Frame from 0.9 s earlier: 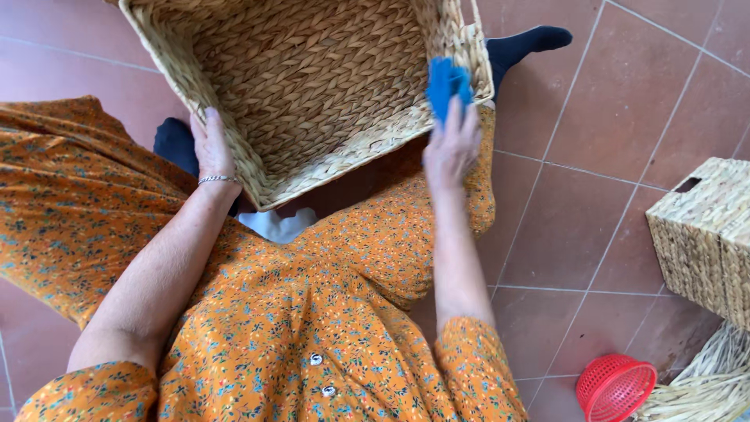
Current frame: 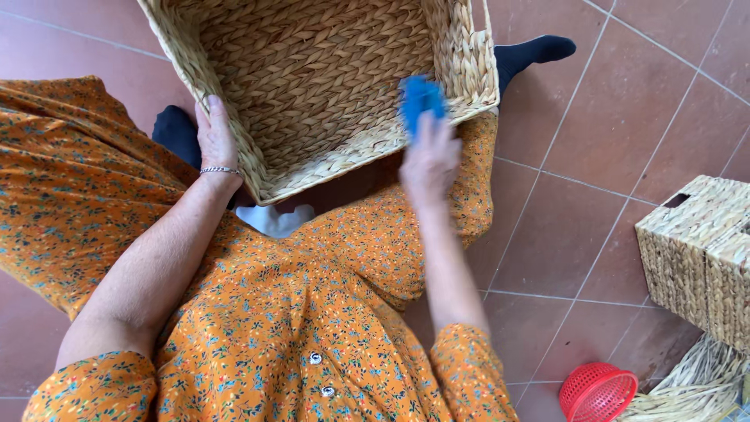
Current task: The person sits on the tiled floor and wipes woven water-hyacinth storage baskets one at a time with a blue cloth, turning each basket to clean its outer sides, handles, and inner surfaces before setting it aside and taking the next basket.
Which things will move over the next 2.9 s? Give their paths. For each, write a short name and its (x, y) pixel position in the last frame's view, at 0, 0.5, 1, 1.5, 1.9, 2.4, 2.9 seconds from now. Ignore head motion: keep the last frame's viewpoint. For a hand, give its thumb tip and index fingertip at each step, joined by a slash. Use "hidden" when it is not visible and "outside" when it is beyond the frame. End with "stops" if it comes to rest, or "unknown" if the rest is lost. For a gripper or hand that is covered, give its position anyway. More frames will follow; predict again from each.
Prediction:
open rectangular woven basket: (319, 73) (317, 79) (310, 80) (307, 78) (326, 67) (330, 59) (357, 38)
blue cloth: (421, 103) (393, 127) (487, 53) (489, 77) (490, 96) outside outside
left hand: (209, 84)/(209, 73) (212, 95)/(206, 82) (215, 114)/(202, 99) (213, 116)/(199, 103) (222, 87)/(210, 76) (271, 133)/(207, 83) (258, 122)/(238, 89)
right hand: (417, 143)/(429, 111) (412, 163)/(408, 133) (485, 77)/(504, 41) unknown

